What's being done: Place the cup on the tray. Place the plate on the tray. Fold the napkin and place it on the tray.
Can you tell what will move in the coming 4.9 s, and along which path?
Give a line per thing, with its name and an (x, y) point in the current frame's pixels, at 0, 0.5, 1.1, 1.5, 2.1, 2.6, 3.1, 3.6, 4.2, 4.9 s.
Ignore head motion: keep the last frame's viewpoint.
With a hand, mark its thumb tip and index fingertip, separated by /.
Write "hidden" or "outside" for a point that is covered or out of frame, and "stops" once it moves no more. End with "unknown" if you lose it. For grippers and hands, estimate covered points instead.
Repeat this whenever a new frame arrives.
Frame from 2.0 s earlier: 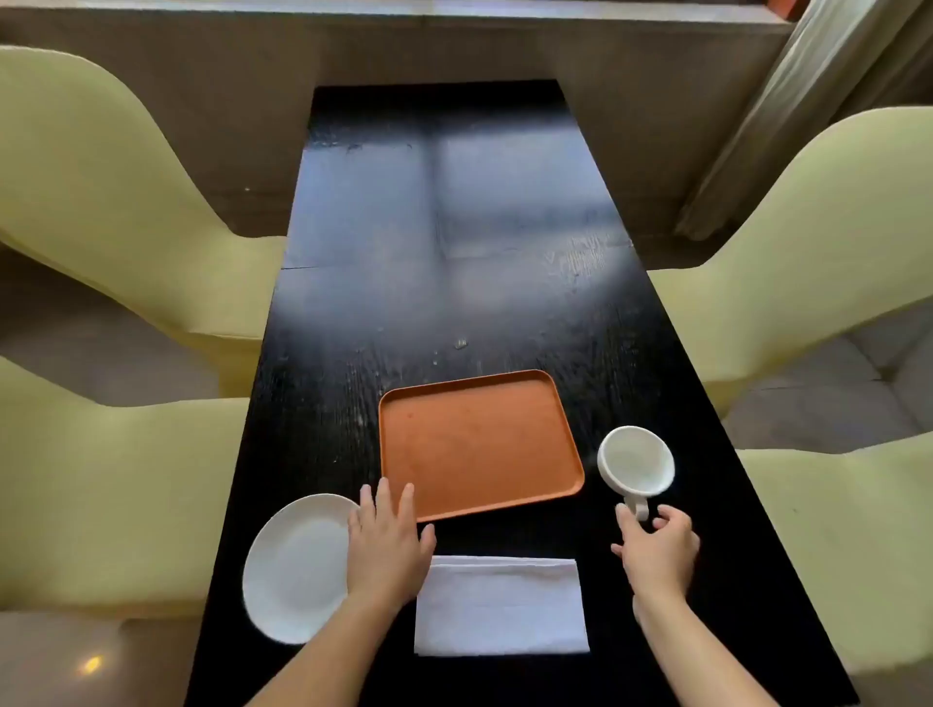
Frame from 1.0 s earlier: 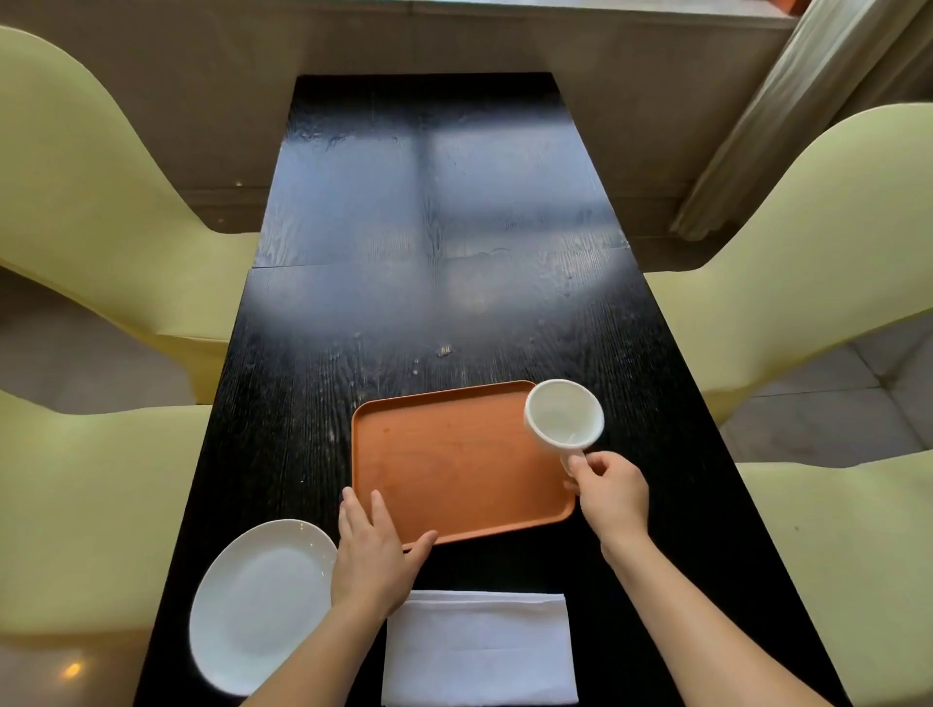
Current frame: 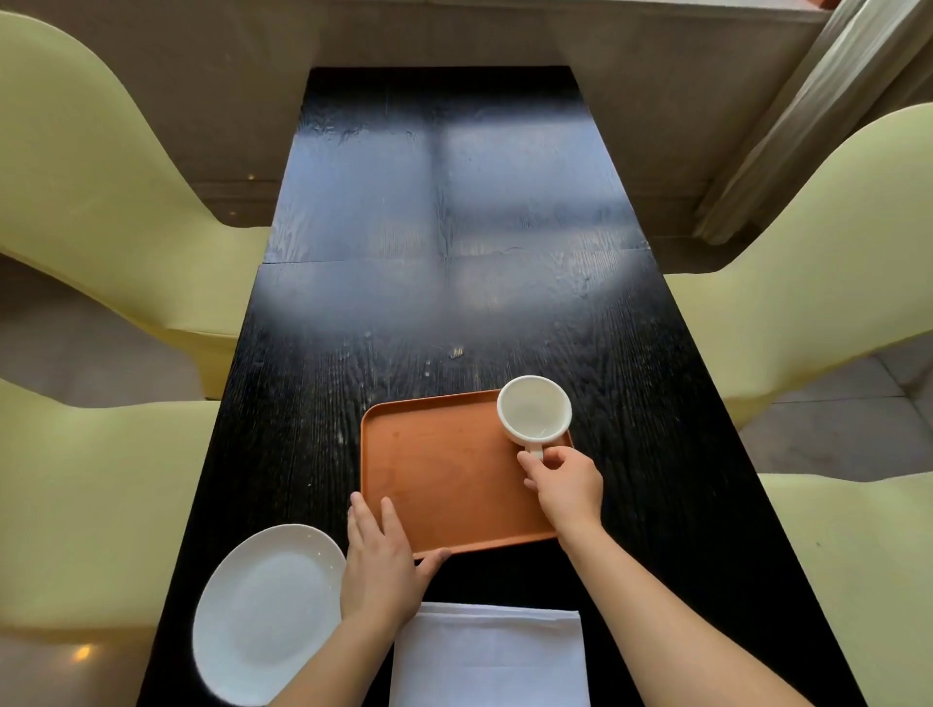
white plate: (273, 612) (273, 612) (273, 612) (281, 603) (404, 461) (420, 454) stops
left hand: (447, 539)/(376, 491) (377, 554)/(339, 505) (225, 645)/(158, 619) (219, 669)/(172, 635) (265, 626)/(200, 604) (280, 608)/(206, 592) (280, 607)/(205, 593) (281, 605)/(207, 591) (340, 640)/(311, 603) (414, 666)/(401, 662)
right hand: (523, 452)/(528, 466) (483, 512)/(484, 502) (333, 601)/(348, 610) (356, 589)/(357, 590) (458, 487)/(457, 490) (471, 484)/(469, 486) (468, 480)/(473, 475) (475, 475)/(484, 471) (561, 586)/(561, 579) (552, 633)/(559, 635)

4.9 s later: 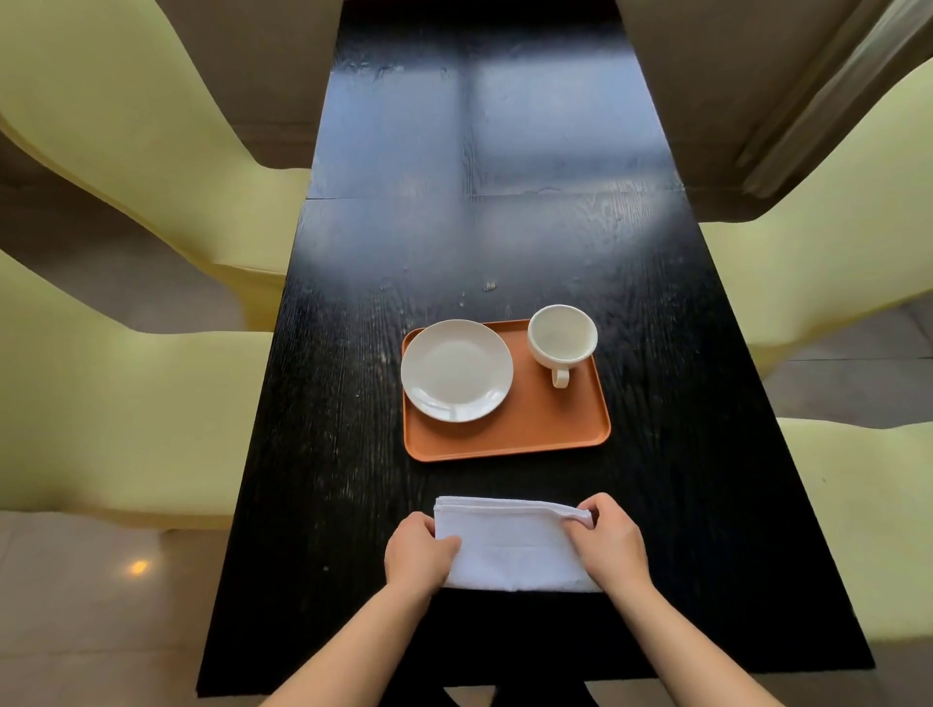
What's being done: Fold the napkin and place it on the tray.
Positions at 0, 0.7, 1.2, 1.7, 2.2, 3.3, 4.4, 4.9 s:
white cloth napkin: (512, 545) (511, 542) (547, 528) (565, 538) (557, 543) (559, 544) (553, 547) (557, 552)
left hand: (452, 539)/(441, 536) (454, 536)/(452, 534) (528, 531)/(519, 512) (556, 556)/(553, 526) (535, 546)/(512, 509) (556, 617)/(559, 560) (526, 574)/(503, 543) (525, 559)/(526, 572)
right hand: (572, 521)/(578, 522) (523, 556)/(525, 520) (540, 545)/(526, 532) (590, 541)/(587, 527) (608, 536)/(602, 534) (586, 543)/(585, 495) (567, 529)/(575, 484) (580, 545)/(591, 535)

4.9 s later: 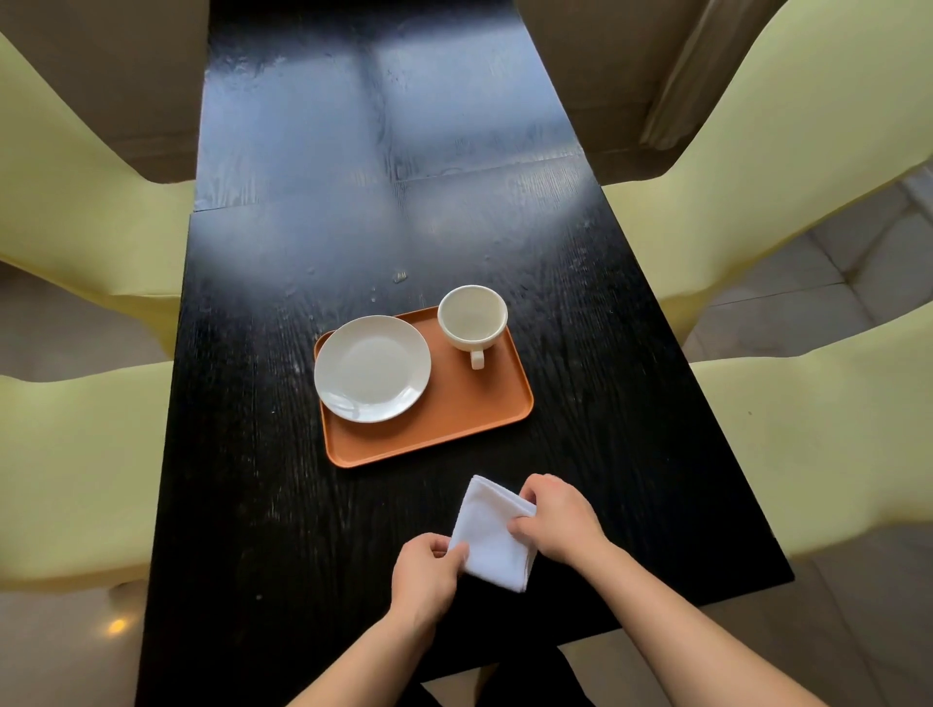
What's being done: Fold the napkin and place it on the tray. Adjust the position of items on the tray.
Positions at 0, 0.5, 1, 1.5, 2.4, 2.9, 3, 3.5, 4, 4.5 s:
white cloth napkin: (493, 532) (485, 449) (475, 398) (469, 396) stops
left hand: (462, 545)/(464, 558) (460, 462)/(442, 447) (439, 413)/(435, 396) (395, 442)/(396, 417) (373, 440)/(320, 400) (375, 440)/(321, 400) (374, 439)/(321, 398) (374, 441)/(322, 399) (363, 409)/(337, 379) (359, 430)/(337, 387)
right hand: (514, 521)/(523, 509) (501, 457)/(511, 452) (485, 402)/(492, 407) (510, 383)/(511, 375) (486, 335)/(490, 357) (493, 331)/(496, 351) (493, 331)/(496, 350) (486, 331)/(493, 348) (427, 358)/(423, 364) (419, 362)/(422, 361)

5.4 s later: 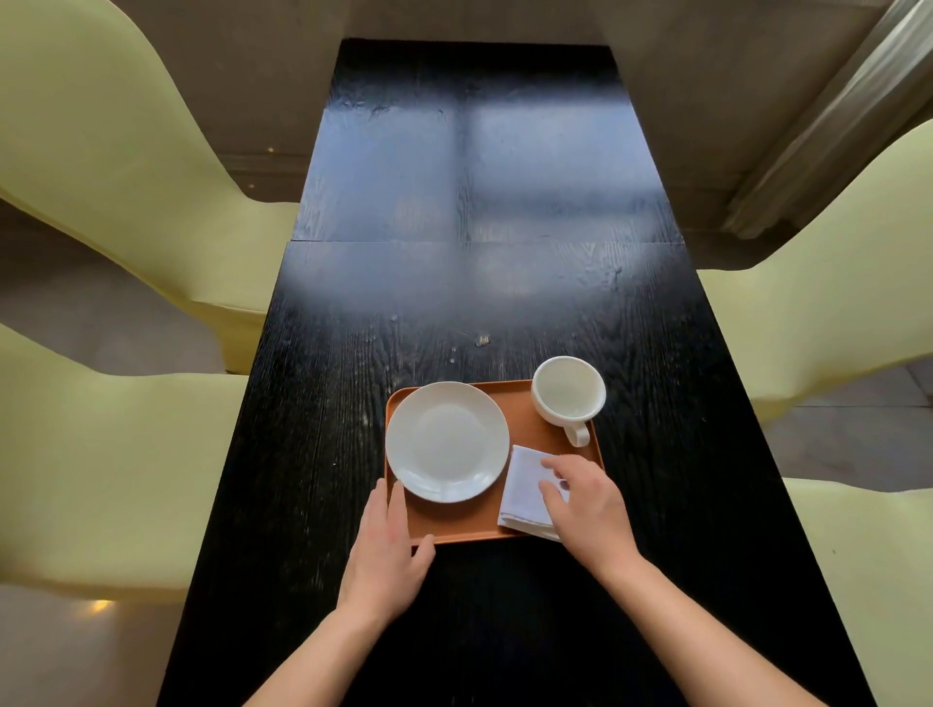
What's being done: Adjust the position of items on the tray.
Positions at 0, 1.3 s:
left hand: (427, 526)/(391, 472) (454, 531)/(399, 472)
right hand: (543, 483)/(544, 460) (560, 512)/(535, 482)

